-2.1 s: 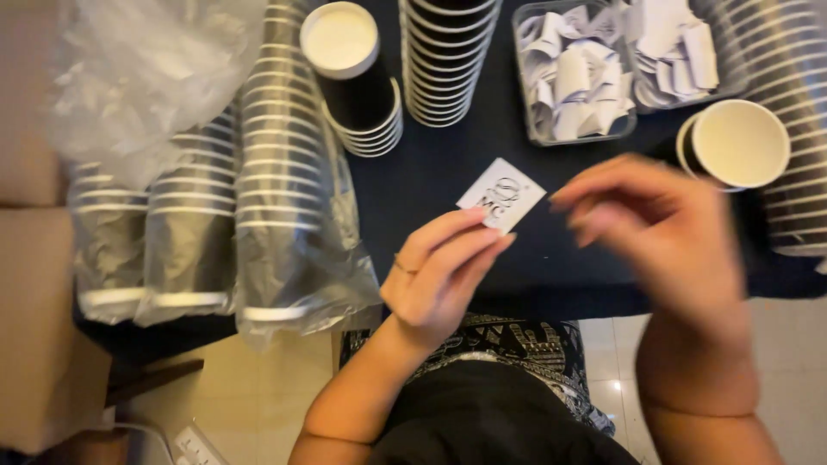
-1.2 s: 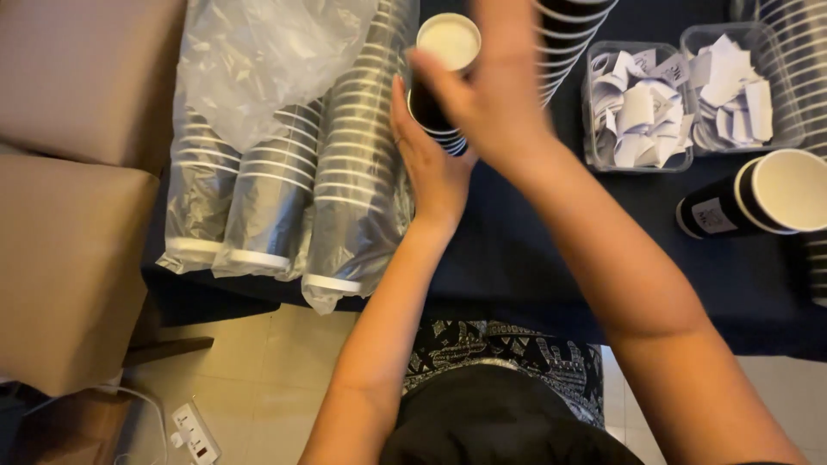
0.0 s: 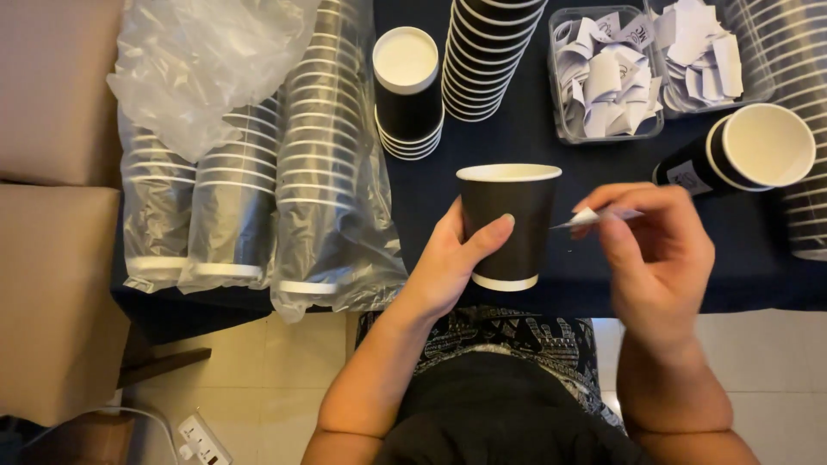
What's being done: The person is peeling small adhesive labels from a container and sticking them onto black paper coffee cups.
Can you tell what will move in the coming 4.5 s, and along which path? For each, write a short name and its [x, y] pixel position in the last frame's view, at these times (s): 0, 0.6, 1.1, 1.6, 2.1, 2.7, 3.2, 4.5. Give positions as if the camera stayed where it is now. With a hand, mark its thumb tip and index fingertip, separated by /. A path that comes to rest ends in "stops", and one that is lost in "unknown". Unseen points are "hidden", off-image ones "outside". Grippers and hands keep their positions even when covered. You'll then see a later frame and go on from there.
black paper cup: [508, 225] [515, 224] [514, 225] [507, 224] [518, 231] [550, 242] outside [781, 140]
black paper cup: [407, 85] [407, 85] [407, 85] [407, 85] [407, 85] [407, 85] [407, 85] [577, 148]
white MC Coffee label: [594, 218] [532, 244] [529, 243] [523, 237] [524, 237] [550, 257] hidden hidden
left hand: [506, 224]/[508, 190] [502, 219]/[508, 187] [496, 221]/[500, 180] [501, 215]/[481, 177] [501, 221]/[498, 190] [515, 221]/[523, 190] [459, 127]/[364, 90] [514, 219]/[415, 142]
right hand: [608, 218]/[614, 217] [533, 241]/[548, 241] [529, 239]/[543, 239] [515, 234]/[550, 241] [534, 229]/[564, 242] [564, 233]/[621, 200] [773, 106]/outside [591, 191]/[633, 144]

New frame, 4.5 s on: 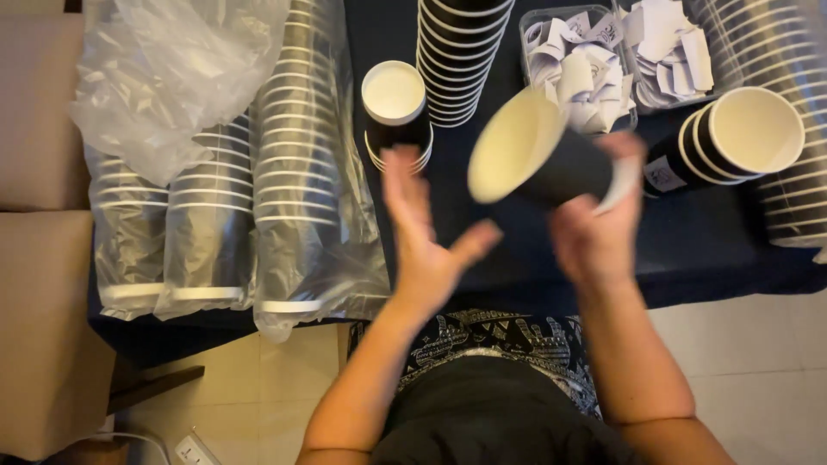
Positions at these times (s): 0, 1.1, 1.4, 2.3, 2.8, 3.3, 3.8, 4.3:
black paper cup: [549, 158] [487, 183] stops
white MC Coffee label: hidden [593, 89] [536, 235] [500, 255] [501, 256] [501, 258] stops
left hand: [493, 229]/[390, 156] [502, 235]/[506, 217] [524, 246]/[532, 223] [520, 278]/[518, 246] [522, 280]/[520, 247] [524, 283]/[521, 250] [524, 286]/[523, 253] [524, 290]/[523, 257]
right hand: [567, 198]/[605, 149] [603, 101]/[609, 97] [547, 219]/[551, 220] [534, 275]/[533, 278] [536, 282]/[534, 283] [537, 283]/[534, 285] stops

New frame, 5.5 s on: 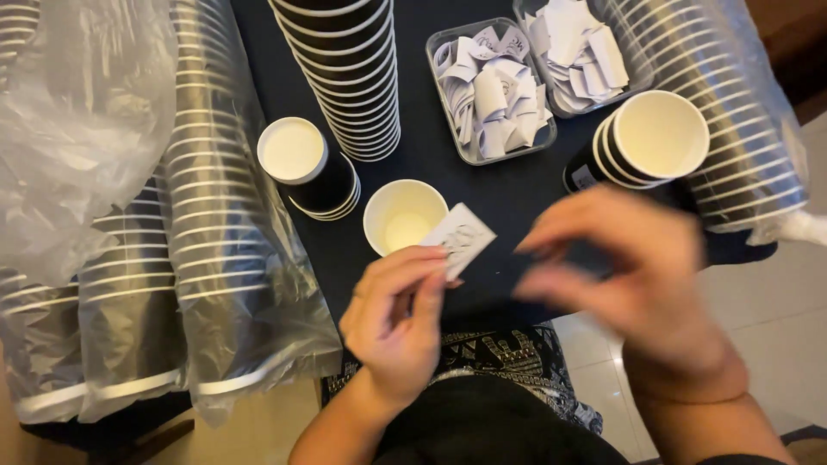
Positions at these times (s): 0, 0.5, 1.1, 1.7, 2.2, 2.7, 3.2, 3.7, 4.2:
black paper cup: [404, 218] [404, 218] [404, 218] [404, 218] [423, 247] [412, 263] [435, 264] [437, 272] [440, 270]
white MC Coffee label: [459, 240] [501, 232] [478, 235] [525, 224] [507, 228] [506, 273] [464, 290] [450, 290] [451, 289]
left hand: [438, 268]/[437, 266] [452, 242]/[460, 243] [465, 276]/[451, 265] [442, 300]/[332, 257] [401, 251]/[410, 212] [420, 270]/[431, 236] [437, 278]/[406, 225] [405, 290]/[426, 241] [439, 290]/[424, 246]
right hand: [513, 293]/[528, 249] [588, 183]/[592, 192] [664, 16]/[692, 15] [518, 227]/[521, 227] [511, 234]/[506, 235] [510, 274]/[504, 280] [475, 290]/[482, 295] [462, 293]/[475, 292] [461, 290]/[476, 290]

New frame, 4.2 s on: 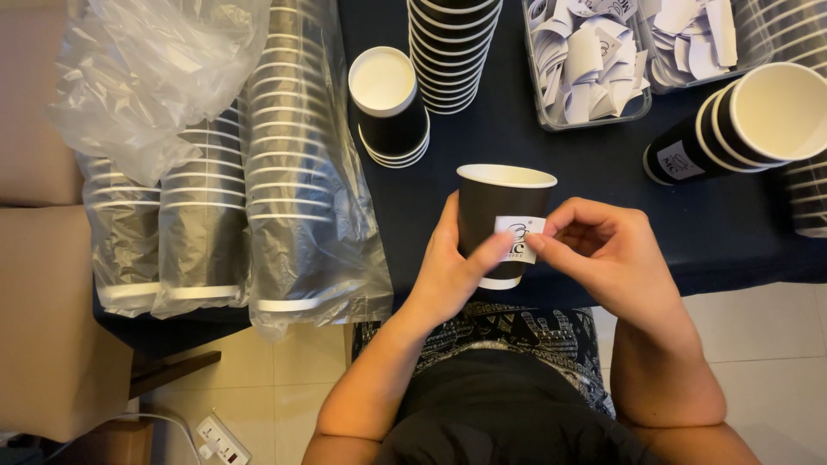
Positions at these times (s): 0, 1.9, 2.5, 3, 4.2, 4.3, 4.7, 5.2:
black paper cup: [503, 223] [795, 102] stops
white MC Coffee label: hidden hidden [623, 24] [528, 208] [511, 218] stops
left hand: [509, 236]/[493, 196] [464, 210]/[448, 142] [478, 225]/[473, 181] [514, 222]/[524, 210] [527, 253]/[502, 213] [528, 254]/[503, 213] [527, 254]/[502, 214] [531, 256]/[509, 217]

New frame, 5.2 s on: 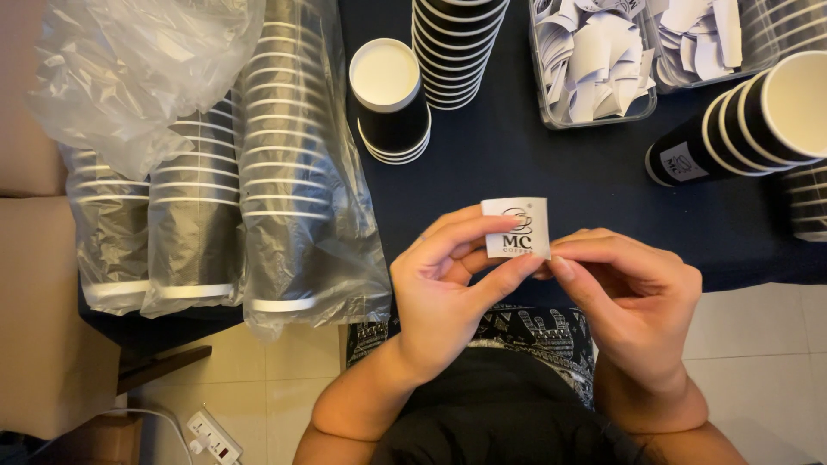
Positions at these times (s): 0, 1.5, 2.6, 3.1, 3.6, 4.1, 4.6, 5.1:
black paper cup: [389, 97] [389, 97] [562, 125] [507, 266] [500, 224] [503, 236] [504, 237] [494, 239]
white MC Coffee label: [517, 227] [548, 193] outside [592, 148] [605, 233] [526, 260] [522, 261] [498, 246]
left hand: [532, 268]/[510, 227] [543, 233]/[527, 217] [461, 188]/[354, 122] [509, 314]/[475, 173] [476, 220]/[480, 170] [472, 233]/[484, 181] [506, 250]/[482, 189] [469, 221]/[460, 190]
right hand: [551, 262]/[549, 259] [552, 209]/[553, 201] [572, 189]/[805, 99] [597, 206]/[573, 170] [618, 215]/[605, 229] [529, 252]/[550, 261] [522, 251]/[556, 266] [500, 260]/[545, 277]

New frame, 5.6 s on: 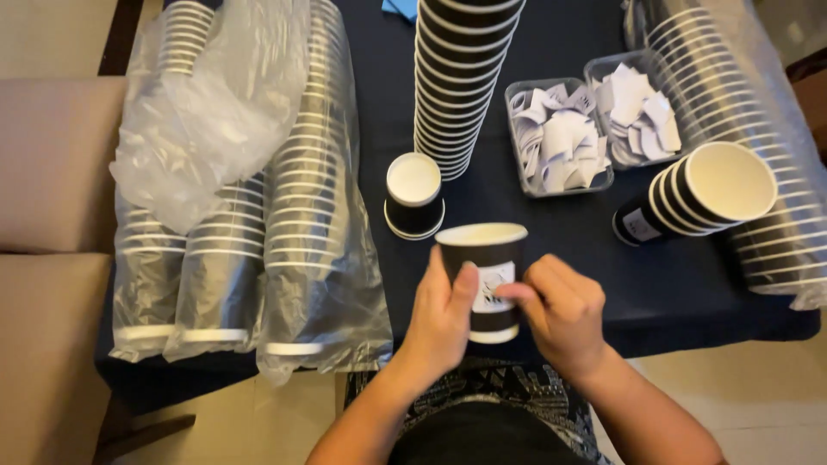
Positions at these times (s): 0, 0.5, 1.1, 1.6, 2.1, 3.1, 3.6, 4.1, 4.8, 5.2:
black paper cup: [486, 280] [534, 276] outside [732, 175] stops
black paper cup: [413, 192] [413, 192] [413, 192] [411, 198] [496, 225] [488, 221] [478, 211] stops
black paper cup: hidden hidden hidden hidden [456, 249] [407, 206] [412, 191] stops
white MC Coffee label: [492, 287] [533, 317] [792, 196] hidden hidden hidden hidden hidden hidden hidden
white MC Coffee label: hidden hidden hidden hidden hidden hidden [562, 138] [564, 135] [570, 139] [555, 171]
left hand: [471, 270]/[466, 243] [511, 296]/[508, 226] [437, 228]/[385, 207] [443, 225]/[378, 176] [486, 276]/[455, 202] [440, 238]/[372, 194] [432, 247]/[394, 209] [434, 249]/[420, 217] [452, 257]/[454, 234] [469, 251]/[476, 225]
right hand: [501, 285]/[535, 302] [532, 306]/[568, 204] outside [745, 194]/outside [462, 249]/[491, 190] [481, 250]/[496, 178] [561, 145]/[570, 154] [573, 140]/[573, 147] [578, 153]/[578, 157] [577, 185]/[573, 185]

